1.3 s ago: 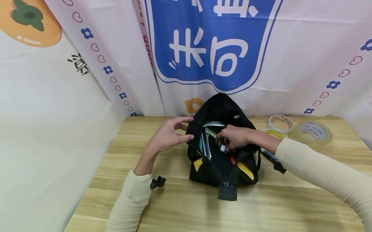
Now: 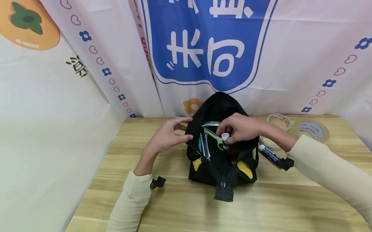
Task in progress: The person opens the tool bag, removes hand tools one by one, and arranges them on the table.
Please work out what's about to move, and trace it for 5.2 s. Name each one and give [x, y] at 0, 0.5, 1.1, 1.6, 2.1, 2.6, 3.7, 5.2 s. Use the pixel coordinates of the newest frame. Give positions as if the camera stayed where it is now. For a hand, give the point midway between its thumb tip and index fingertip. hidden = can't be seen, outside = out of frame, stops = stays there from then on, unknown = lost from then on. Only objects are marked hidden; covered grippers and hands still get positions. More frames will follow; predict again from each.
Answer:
blue glue stick with white end: [226, 140] [234, 130] [257, 121] [274, 128] [287, 139] [294, 148] [287, 158] [283, 161]
right hand: [216, 139] [230, 125] [260, 121] [281, 130] [293, 142] [298, 151] [288, 159] [273, 138]

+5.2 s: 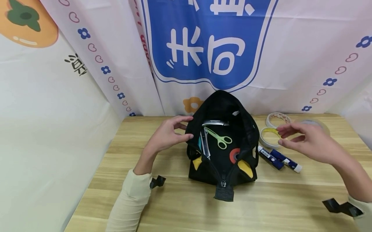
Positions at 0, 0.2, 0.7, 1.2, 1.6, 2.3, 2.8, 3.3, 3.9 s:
right hand: [273, 137] [266, 127] [233, 121] [217, 126] [212, 131] [209, 143] [207, 143] [202, 140] [202, 140]

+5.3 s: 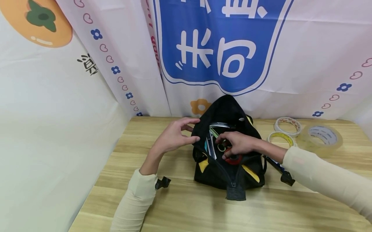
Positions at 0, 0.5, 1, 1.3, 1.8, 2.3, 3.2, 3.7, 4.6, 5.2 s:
orange tape roll: [234, 157] [232, 157] [231, 157] [231, 158] [231, 158] [231, 155] [240, 143] [246, 140] [251, 133] [278, 129]
right hand: [214, 150] [217, 151] [218, 155] [219, 153] [220, 152] [220, 151] [227, 140] [233, 137] [238, 130] [265, 124]

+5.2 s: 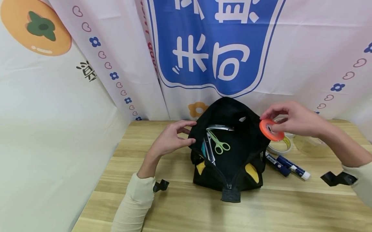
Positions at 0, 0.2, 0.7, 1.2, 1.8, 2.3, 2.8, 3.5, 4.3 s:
orange tape roll: [271, 130] [281, 132] [298, 142] [304, 151] [310, 159] [303, 161] stops
right hand: [260, 125] [270, 127] [287, 137] [295, 144] [306, 152] [308, 153] [286, 137] [246, 117] [214, 126]

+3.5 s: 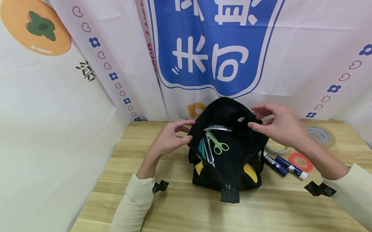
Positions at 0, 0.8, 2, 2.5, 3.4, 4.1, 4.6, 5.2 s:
silver and black utility knife: [208, 150] [208, 150] [208, 148] [208, 148] [211, 150] [211, 150] [211, 148] [216, 139]
right hand: [245, 118] [213, 126] [205, 140] [204, 143] [204, 146] [204, 148] [205, 144] [211, 135]

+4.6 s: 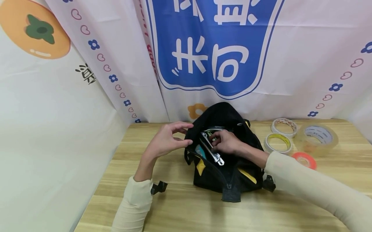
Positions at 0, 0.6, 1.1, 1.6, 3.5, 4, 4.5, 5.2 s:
silver and black utility knife: [212, 149] [218, 140] [232, 137] [259, 142] hidden hidden [328, 181] [328, 181]
right hand: [206, 145] [212, 136] [225, 131] [251, 134] unknown

